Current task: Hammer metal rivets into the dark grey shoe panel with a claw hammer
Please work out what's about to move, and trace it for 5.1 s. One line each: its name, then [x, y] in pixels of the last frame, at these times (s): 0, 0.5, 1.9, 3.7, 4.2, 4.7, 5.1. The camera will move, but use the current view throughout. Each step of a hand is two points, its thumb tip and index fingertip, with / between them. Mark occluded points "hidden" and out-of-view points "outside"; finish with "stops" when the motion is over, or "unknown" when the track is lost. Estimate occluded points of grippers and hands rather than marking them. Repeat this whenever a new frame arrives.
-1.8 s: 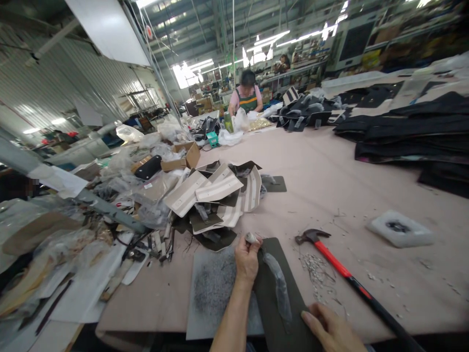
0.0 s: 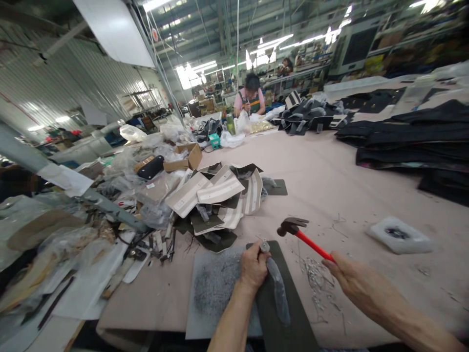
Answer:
red and black claw hammer: [326, 256] [342, 276] [340, 270] [338, 277] stops
metal rivet punch: [264, 248] [255, 242] [254, 248] [261, 254] [244, 251] stops
left hand: [265, 255]/[269, 253] [260, 244]/[258, 244] [259, 250]/[259, 249] [265, 261]/[267, 258] [252, 250]/[253, 253] [251, 246]/[254, 244] [252, 251]/[252, 251]
right hand: [327, 266]/[335, 276] [281, 285]/[267, 280] [344, 279]/[350, 283] [284, 291]/[282, 272] unknown

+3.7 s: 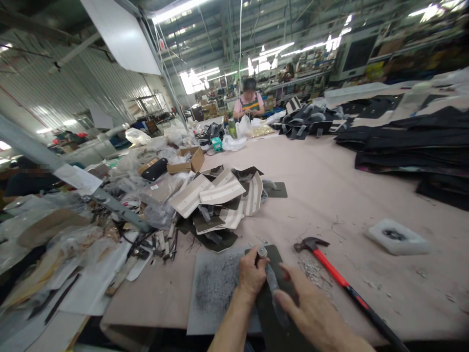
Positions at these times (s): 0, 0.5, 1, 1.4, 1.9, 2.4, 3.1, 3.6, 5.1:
red and black claw hammer: [339, 279] [339, 279] [339, 279] [339, 279] [339, 279] [339, 279] [339, 279] [339, 279] [312, 269]
metal rivet punch: [261, 253] [244, 250] [245, 249] [245, 248] [227, 292] [248, 275] [255, 248] [258, 248] [266, 258]
dark grey panel with handle: [232, 214] [232, 214] [232, 214] [229, 214] [265, 292] [276, 294] [280, 299] [281, 300] [284, 302]
left hand: [264, 260]/[266, 257] [252, 249]/[253, 251] [251, 245]/[254, 243] [252, 250]/[252, 250] [233, 293]/[232, 289] [254, 275]/[255, 276] [261, 249]/[261, 249] [263, 251]/[264, 250] [266, 259]/[269, 256]

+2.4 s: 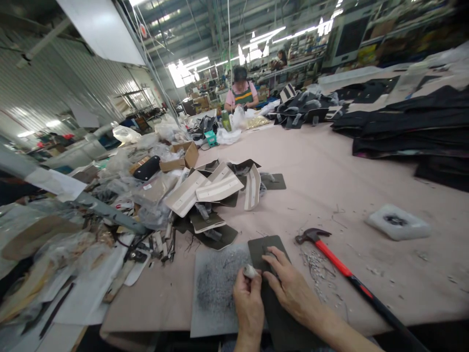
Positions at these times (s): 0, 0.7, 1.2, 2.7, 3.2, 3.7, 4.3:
red and black claw hammer: [344, 272] [344, 272] [344, 272] [317, 264] [329, 260] [350, 282] [350, 282]
metal rivet punch: [250, 272] [256, 243] [259, 244] [267, 252] [265, 246] [231, 235] [252, 247]
dark grey panel with handle: [280, 290] [284, 294] [285, 295] [288, 296] [287, 288] [273, 291] [286, 302]
left hand: [257, 272]/[257, 272] [263, 245]/[262, 244] [264, 246]/[265, 245] [268, 254]/[271, 251] [268, 254]/[268, 241] [241, 234]/[236, 233] [259, 250]/[256, 246]
right hand: [270, 271]/[263, 256] [272, 290]/[267, 268] [272, 291]/[266, 271] [311, 263]/[321, 273] [322, 275]/[305, 260] [289, 278]/[286, 275] [271, 283]/[272, 275]

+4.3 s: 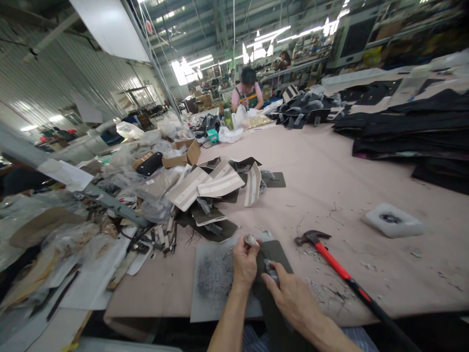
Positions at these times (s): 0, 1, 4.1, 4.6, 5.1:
red and black claw hammer: [343, 273] [343, 283] hidden [344, 268] [344, 268]
metal rivet punch: [251, 241] [265, 250] hidden [221, 249] [246, 233]
dark grey panel with handle: [253, 184] [253, 184] hidden [283, 273] [276, 284]
left hand: [258, 243]/[254, 239] [267, 255]/[270, 252] unknown
right hand: [268, 274]/[270, 267] [326, 264]/[328, 275] unknown

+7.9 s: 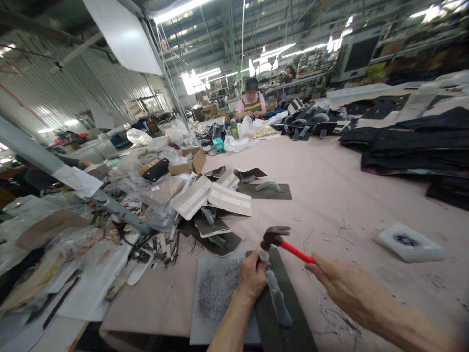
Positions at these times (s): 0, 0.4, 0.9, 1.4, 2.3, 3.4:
red and black claw hammer: [314, 263] [331, 266] [354, 288] [354, 288] [354, 288] [336, 262]
metal rivet punch: [263, 256] [263, 254] [235, 239] [254, 253] [262, 253] [269, 259]
dark grey panel with handle: [282, 300] [279, 294] [281, 312] [292, 307] stops
left hand: [264, 263]/[269, 259] [266, 264]/[267, 248] [243, 239]/[239, 238] [263, 256]/[260, 253] [270, 256]/[268, 256] [272, 266]/[276, 265]
right hand: [304, 263]/[314, 274] [326, 275]/[321, 265] [283, 291]/[275, 289] [282, 282]/[281, 280] [282, 289]/[276, 282] [324, 269]/[331, 281]

